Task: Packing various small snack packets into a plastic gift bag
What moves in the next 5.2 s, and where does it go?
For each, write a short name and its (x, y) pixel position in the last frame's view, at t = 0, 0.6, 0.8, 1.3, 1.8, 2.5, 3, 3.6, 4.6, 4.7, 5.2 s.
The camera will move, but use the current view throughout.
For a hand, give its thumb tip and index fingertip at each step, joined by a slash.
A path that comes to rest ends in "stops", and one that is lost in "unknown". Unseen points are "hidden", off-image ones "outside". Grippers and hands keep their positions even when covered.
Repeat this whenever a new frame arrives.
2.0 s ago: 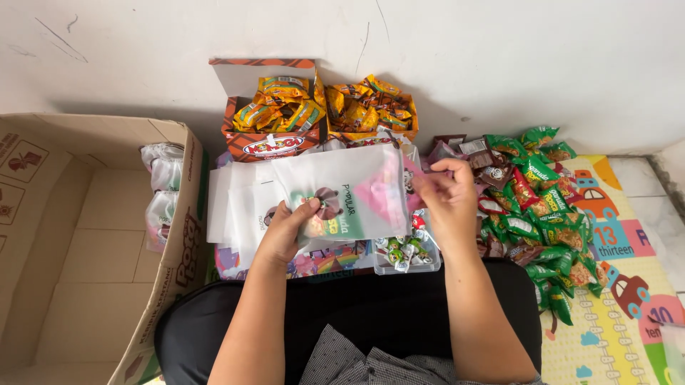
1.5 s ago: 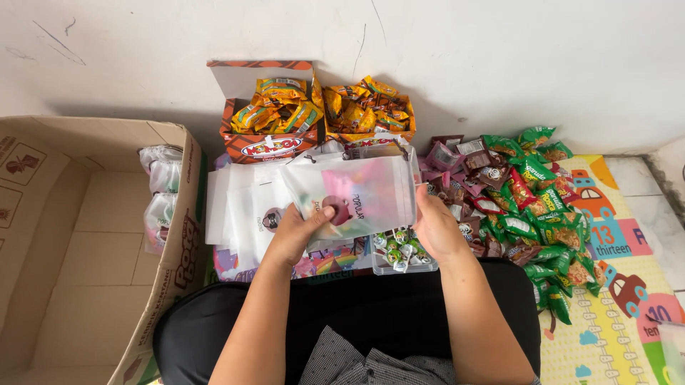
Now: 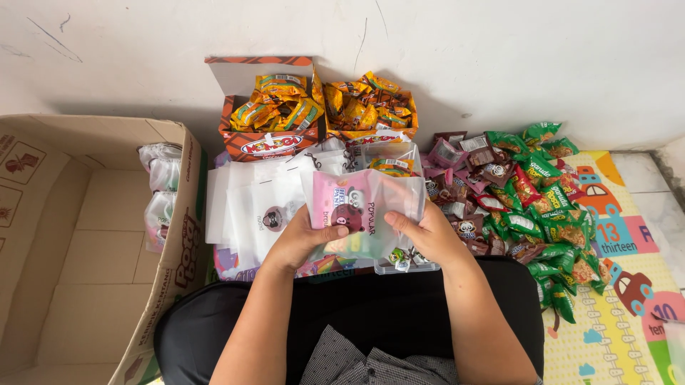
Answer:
frosted drawstring gift bag with bear print: (364, 212) (366, 211) (367, 205) (369, 190) (368, 168) (350, 170) (319, 164) (318, 165) (349, 189) (354, 197) (358, 199)
pink snack packet: (341, 201) (344, 204) (342, 200) (375, 220) (384, 208) (358, 213) (325, 204) (323, 203) (342, 223) (339, 230) hidden
orange snack packet: (392, 166) (392, 166) hidden hidden hidden hidden (393, 169) (410, 149) (444, 172) (440, 178) (382, 209)
left hand: (351, 235)/(346, 204) (354, 233)/(350, 211) (353, 231)/(349, 210) (351, 218)/(372, 204) (288, 206)/(298, 169) (343, 199)/(326, 181) (303, 184)/(293, 173) (296, 176)/(292, 171) (324, 199)/(320, 187) (328, 204)/(324, 191) (335, 201)/(323, 190)
right hand: (386, 213)/(378, 212) (392, 208)/(385, 204) (412, 193)/(406, 169) (396, 200)/(391, 179) (396, 199)/(408, 174) (377, 193)/(386, 173) (387, 176)/(396, 155) (402, 161)/(413, 151) (436, 181)/(461, 148) (431, 187)/(446, 154) (418, 191)/(407, 188)

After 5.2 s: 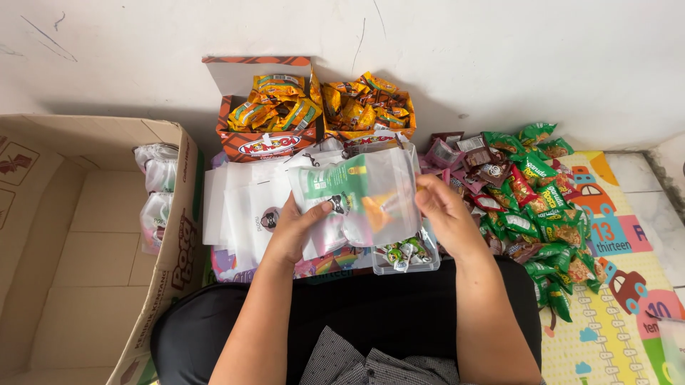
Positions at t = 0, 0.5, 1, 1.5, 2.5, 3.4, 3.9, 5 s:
frosted drawstring gift bag with bear print: (356, 199) (357, 197) (361, 199) (365, 195) (364, 198) (377, 186) (384, 188) (367, 193)
pink snack packet: hidden hidden hidden hidden hidden (352, 181) (367, 211) (346, 211)
orange snack packet: (380, 209) (376, 213) (377, 219) (381, 209) (360, 222) hidden hidden hidden
left hand: (333, 202)/(320, 190) (345, 199)/(320, 183) (353, 200)/(312, 174) (360, 224)/(305, 171) (361, 212)/(306, 165) (357, 219)/(354, 193) (367, 234)/(351, 185) (367, 245)/(356, 217)
right hand: (416, 190)/(405, 188) (393, 202)/(399, 184) (393, 200)/(401, 197) (396, 197)/(408, 192) (387, 215)/(400, 207) (382, 209)/(386, 183) (408, 216)/(406, 196) (380, 232)/(388, 204)

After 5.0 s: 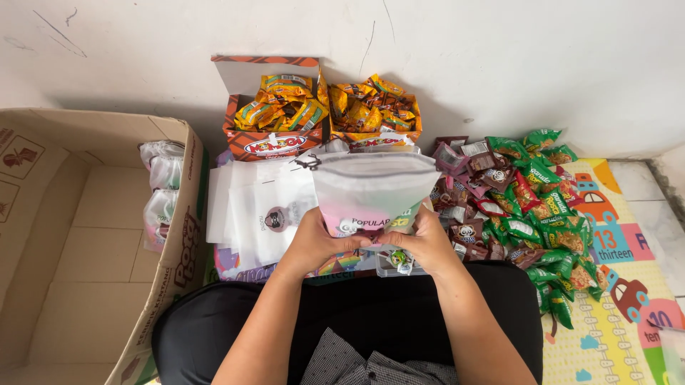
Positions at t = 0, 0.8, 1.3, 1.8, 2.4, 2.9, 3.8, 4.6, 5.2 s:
frosted drawstring gift bag with bear print: (372, 195) (372, 219) (379, 220) (371, 205) (366, 208) (372, 202) (384, 198) (378, 211) (380, 200)
red lollipop: hidden hidden hidden hidden (422, 221) (470, 187) hidden hidden hidden
left hand: (371, 247)/(361, 218) (358, 225)/(358, 202) (353, 225)/(351, 197) (345, 218)/(336, 189) (340, 206)/(332, 185) (338, 225)/(341, 190) (370, 247)/(364, 213) (377, 244)/(368, 213) (380, 239)/(364, 215)
right hand: (384, 234)/(393, 206) (402, 241)/(400, 224) (392, 248)/(406, 249) (439, 205)/(449, 193) (424, 230)/(426, 216) (483, 191)/(488, 190) (435, 189)/(439, 195) (386, 186)/(386, 184) (399, 201)/(400, 191)

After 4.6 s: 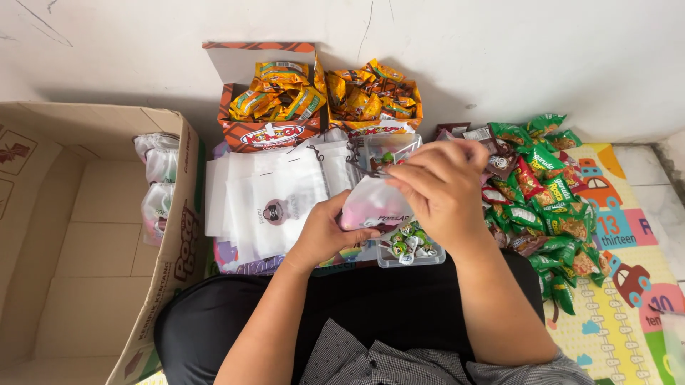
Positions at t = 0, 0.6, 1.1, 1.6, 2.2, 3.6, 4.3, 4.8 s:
frosted drawstring gift bag with bear print: (379, 201) (381, 190) (382, 206) (393, 202) (398, 207) (389, 207) (406, 220) (415, 190)
pink snack packet: (362, 212) (358, 207) hidden hidden hidden hidden (385, 225) (392, 203)
left hand: (378, 235)/(369, 203) (381, 229)/(365, 206) (354, 191)/(370, 175) (351, 201)/(350, 167) (368, 210)/(363, 199) (293, 181)/(297, 177) (401, 245)/(387, 198) (407, 214)/(391, 173)
right hand: (387, 176)/(387, 173) (400, 191)/(402, 180) (444, 181)/(432, 168) (480, 165)/(462, 160) (466, 161)/(450, 156) (391, 209)/(402, 160) (409, 177)/(424, 175) (504, 150)/(506, 118)

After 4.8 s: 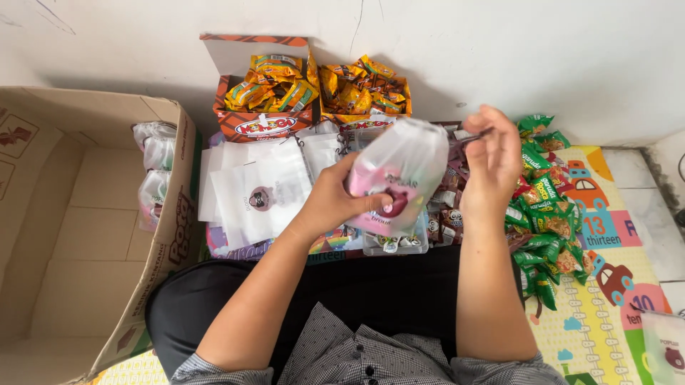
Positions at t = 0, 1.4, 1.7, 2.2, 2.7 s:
frosted drawstring gift bag with bear print: (396, 179) (375, 176) (368, 185) (371, 191) (372, 200)
pink snack packet: (375, 190) (356, 198) (349, 199) (348, 202) (351, 210)
left hand: (389, 202)/(375, 163) (381, 215)/(359, 182) (369, 221)/(353, 191) (364, 225)/(352, 190) (367, 234)/(355, 200)
right hand: (475, 140)/(481, 112) (393, 181)/(387, 163) (406, 170)/(399, 160) (396, 171)/(409, 138) (402, 153)/(416, 143)

